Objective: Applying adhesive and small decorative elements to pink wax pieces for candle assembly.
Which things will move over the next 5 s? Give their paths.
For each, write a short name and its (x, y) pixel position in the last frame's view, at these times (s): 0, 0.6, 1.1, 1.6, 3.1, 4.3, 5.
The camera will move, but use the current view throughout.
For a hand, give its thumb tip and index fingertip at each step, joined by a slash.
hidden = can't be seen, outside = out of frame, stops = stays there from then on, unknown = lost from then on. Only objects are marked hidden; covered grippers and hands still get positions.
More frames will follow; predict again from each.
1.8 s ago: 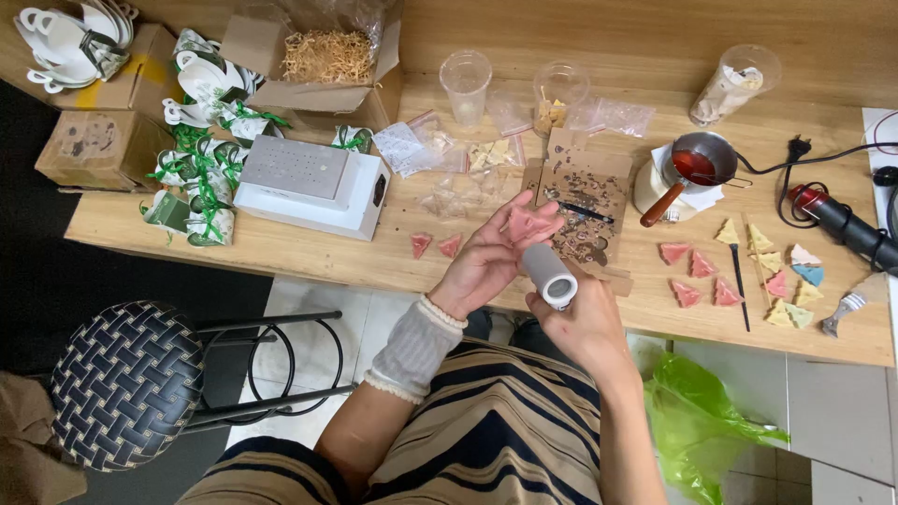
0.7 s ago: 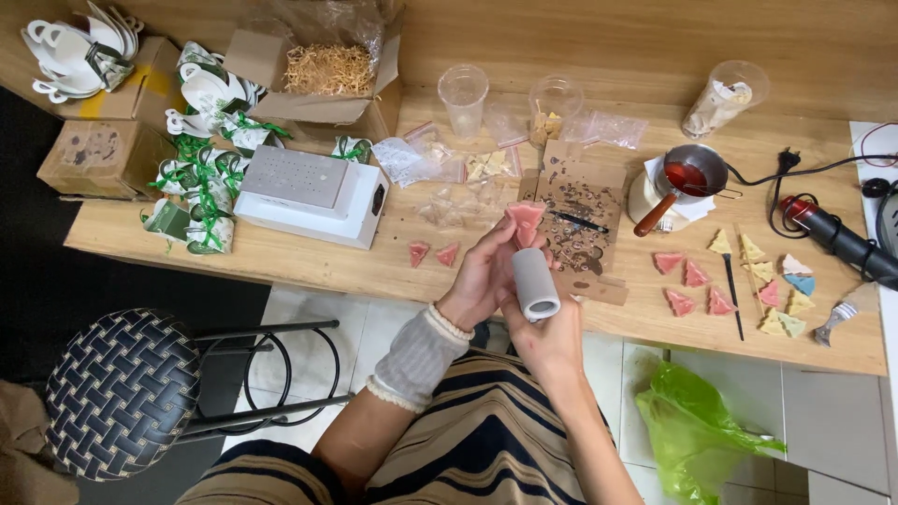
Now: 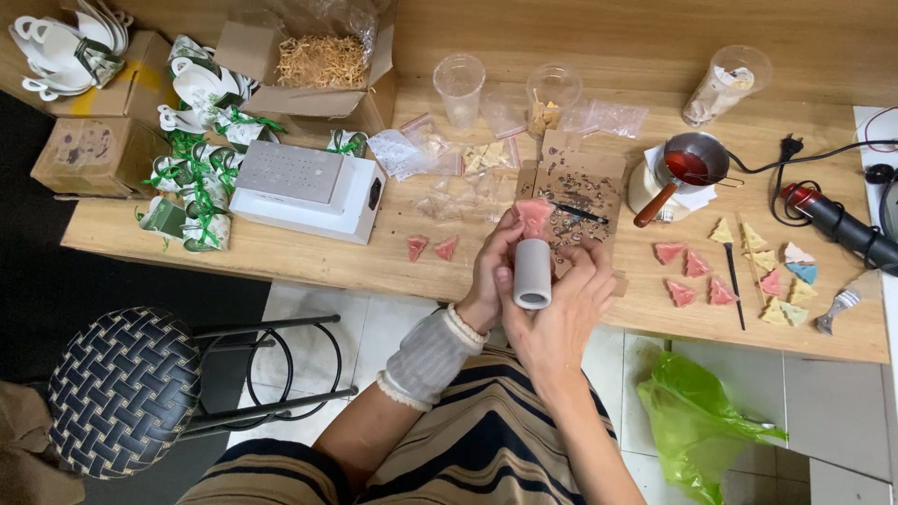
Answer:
pink tree-shaped wax piece: (533, 216) (554, 230) (561, 243) (564, 235) (560, 235) (564, 240) (566, 241)
white handheld mini blower: (532, 274) (523, 290) (519, 297) (522, 292) (522, 297) (526, 303) (530, 304)
thin wooden skewer: (754, 264) (754, 264) (722, 262) (737, 258) (672, 254) (675, 264) (677, 257)
left hand: (519, 225)/(538, 200) (537, 234)/(556, 231) (543, 244)/(577, 230) (546, 226)/(580, 217) (547, 231)/(578, 215) (553, 242)/(580, 217) (555, 245)/(582, 220)
right hand: (498, 273)/(570, 246) (575, 312)/(619, 253) (720, 268)/(728, 271) (742, 272)/(746, 279) (626, 245)/(633, 246) stops

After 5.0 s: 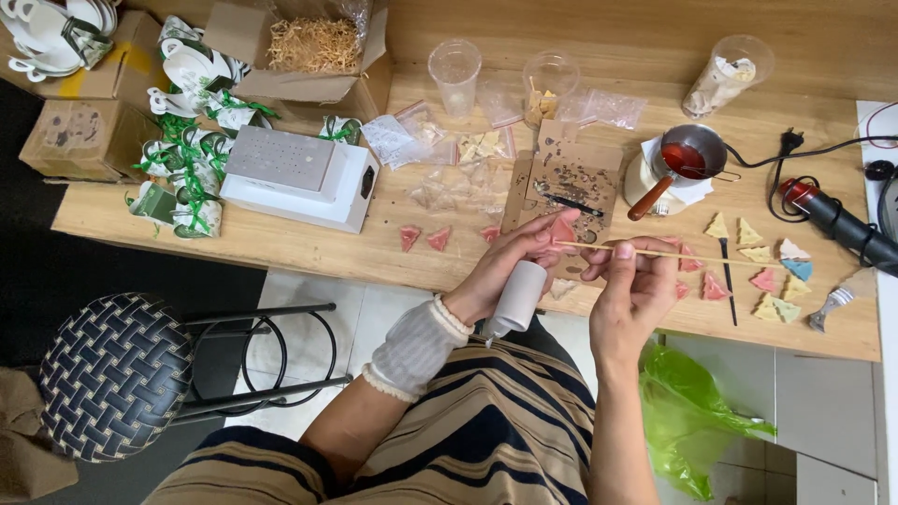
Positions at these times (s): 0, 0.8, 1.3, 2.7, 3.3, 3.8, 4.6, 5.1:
thin wooden skewer: (669, 254) (678, 250) (666, 246) (661, 246) (662, 247) (605, 339) (575, 326) (565, 331)
left hand: (547, 238)/(576, 212) (545, 242)/(573, 213) (546, 241)/(574, 214) (547, 230)/(576, 213) (546, 228)/(573, 216) (538, 233)/(551, 214) (539, 235)/(549, 213) (539, 236)/(545, 218)
right hand: (624, 245)/(624, 244) (630, 242)/(626, 243) (628, 240)/(624, 241) (631, 240)/(628, 240) (631, 239)/(626, 238) (574, 287)/(592, 299) (558, 283)/(570, 294) (552, 286)/(561, 299)

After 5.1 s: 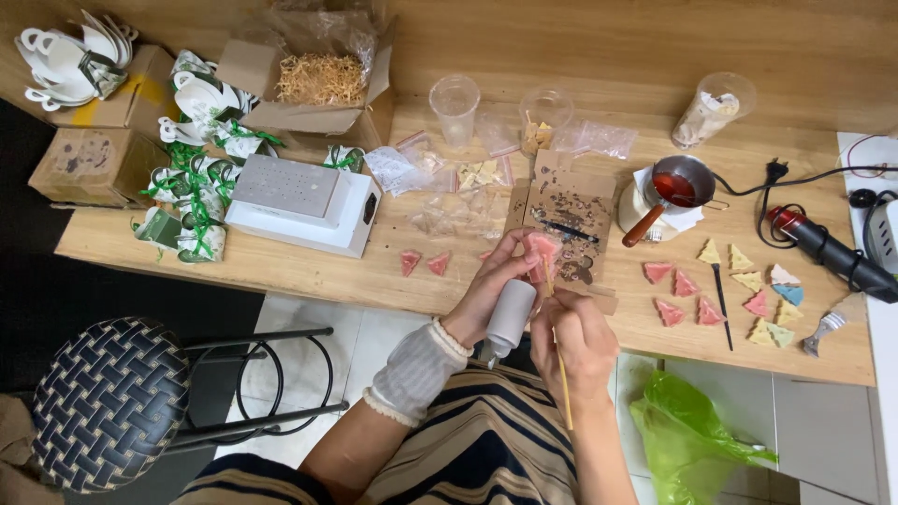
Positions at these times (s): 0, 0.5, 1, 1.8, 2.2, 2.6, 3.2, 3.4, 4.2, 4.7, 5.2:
pink tree-shaped wax piece: (543, 252) (542, 252) (532, 250) (549, 246) (553, 247) (559, 245) (554, 249) (554, 250) (554, 249) (574, 230) (558, 230)
white handheld mini blower: (511, 314) (504, 317) (492, 314) (499, 294) (505, 295) (507, 293) (511, 293) (514, 292) (509, 286) (528, 273) (514, 278)
thin wooden skewer: (558, 345) (547, 350) (556, 351) (651, 278) (650, 275) (655, 274) (653, 276) (655, 276) (628, 279) (630, 265) (630, 265)
left hand: (532, 256)/(538, 239) (529, 259)/(540, 241) (517, 254)/(532, 242) (531, 231)/(571, 248) (537, 234)/(575, 249) (538, 231)/(575, 250) (536, 233)/(565, 249) (539, 236)/(556, 260) (536, 238)/(547, 266) (558, 228)/(580, 216) (541, 224)/(564, 217)
right hand: (545, 302)/(554, 314) (533, 310)/(541, 321) (540, 313)/(551, 321) (620, 262)/(614, 262) (616, 262)/(609, 260) (627, 260)/(615, 259) (624, 260)/(611, 259) (631, 263)/(618, 263) (622, 269)/(622, 296) (682, 253)/(674, 260) (662, 284)/(658, 287)

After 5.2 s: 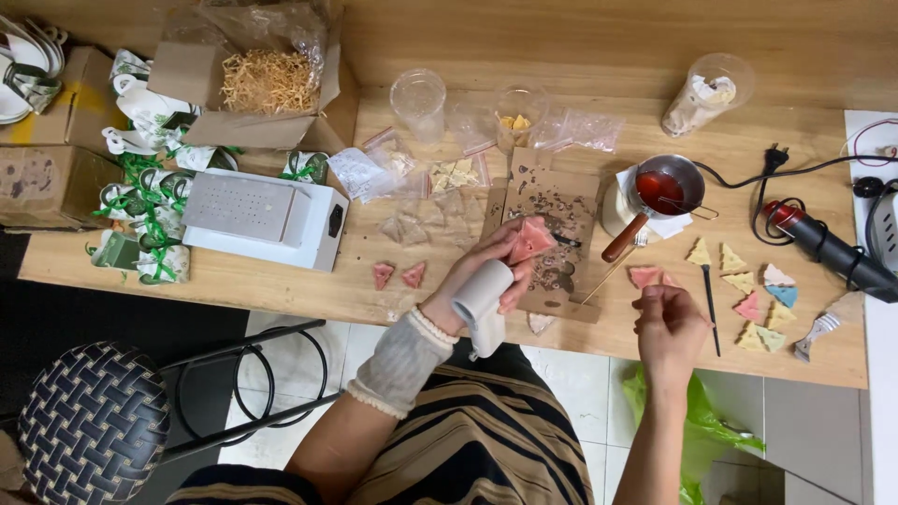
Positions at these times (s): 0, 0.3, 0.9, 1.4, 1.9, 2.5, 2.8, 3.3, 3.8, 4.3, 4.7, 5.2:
pink tree-shaped wax piece: (532, 240) (478, 259) (482, 265) (552, 272) (554, 253) (532, 263) (532, 261) (540, 260) stops
white handheld mini blower: (483, 295) (436, 307) (437, 315) (495, 316) (505, 316) (494, 329) stops
long thin black tool: (711, 311) (711, 311) (711, 311) (705, 311) (784, 383) (602, 318) (583, 315) (582, 318) (591, 308) (593, 308) (591, 314) (598, 315)
left hand: (512, 234)/(538, 224) (460, 255)/(484, 250) (463, 266)/(488, 255) (533, 263)/(548, 274) (532, 248)/(559, 233) (513, 256)/(545, 234) (512, 256)/(545, 237) (520, 252)/(548, 240) (519, 255)/(552, 242) stops
right hand: (651, 289)/(647, 291) (615, 301)/(614, 310) (635, 307)/(639, 305) (694, 332)/(713, 340) (640, 301)/(647, 291) (565, 261)/(566, 263) (562, 260)/(566, 261) (565, 260)/(569, 261) (577, 257)/(578, 259) stops

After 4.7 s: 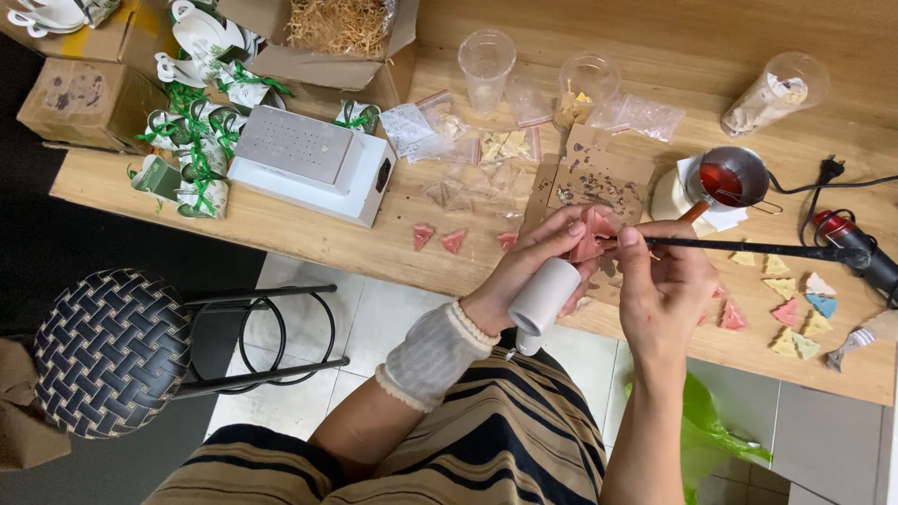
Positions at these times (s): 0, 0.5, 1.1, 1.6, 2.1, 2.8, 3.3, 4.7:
long thin black tool: (721, 245) (725, 246) (735, 241) (741, 247) (736, 246) (745, 252) (737, 243) (752, 257)
left hand: (575, 224)/(609, 214) (577, 223)/(611, 216) (583, 225)/(614, 213) (583, 227)/(614, 215) (587, 228)/(619, 217) (585, 228)/(619, 219) (590, 237)/(617, 224) (583, 232)/(619, 226)
right hand: (627, 231)/(629, 231) (629, 233)/(632, 233) (638, 234)/(636, 235) (643, 235)/(643, 238) (636, 236)/(637, 241) (644, 239)/(644, 241) (636, 235)/(637, 237) (641, 246)/(642, 247)

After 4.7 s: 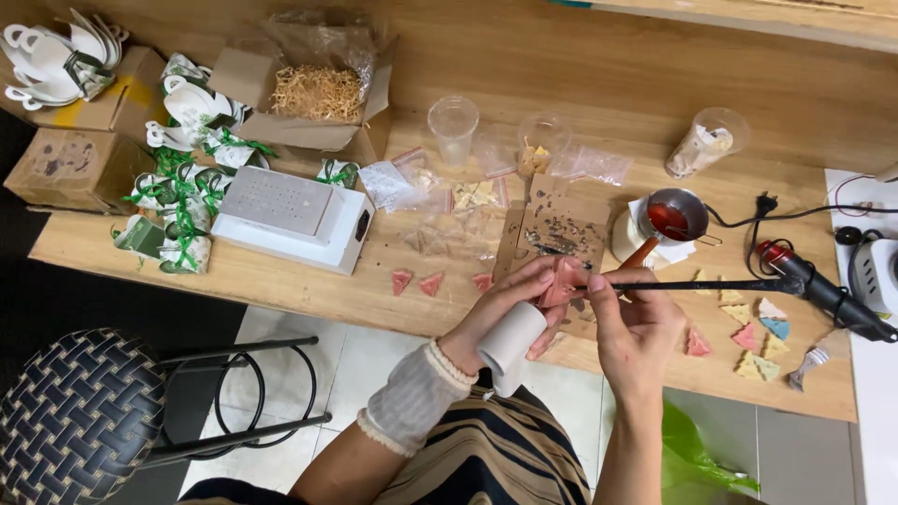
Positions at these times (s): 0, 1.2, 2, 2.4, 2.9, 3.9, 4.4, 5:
pink tree-shaped wax piece: (564, 282) (567, 282) (571, 287) (570, 285) (570, 283) (568, 282) (534, 262) (515, 258)
white handheld mini blower: (511, 339) (513, 339) (518, 343) (518, 343) (519, 342) (508, 338) (485, 316) (488, 313)
long thin black tool: (688, 285) (686, 283) (689, 285) (689, 286) (688, 286) (722, 298) (621, 353) (604, 294)
left hand: (546, 270)/(577, 264) (548, 272)/(580, 270) (555, 280)/(586, 270) (556, 277)/(584, 266) (555, 277)/(586, 267) (544, 277)/(575, 261) (508, 257)/(537, 244) (497, 255)/(512, 240)
right hand: (598, 281)/(599, 282) (596, 280)/(598, 284) (601, 285)/(605, 290) (600, 284)/(604, 289) (598, 284)/(601, 288) (636, 280)/(634, 288) (600, 370)/(606, 391) (531, 336)/(542, 303)

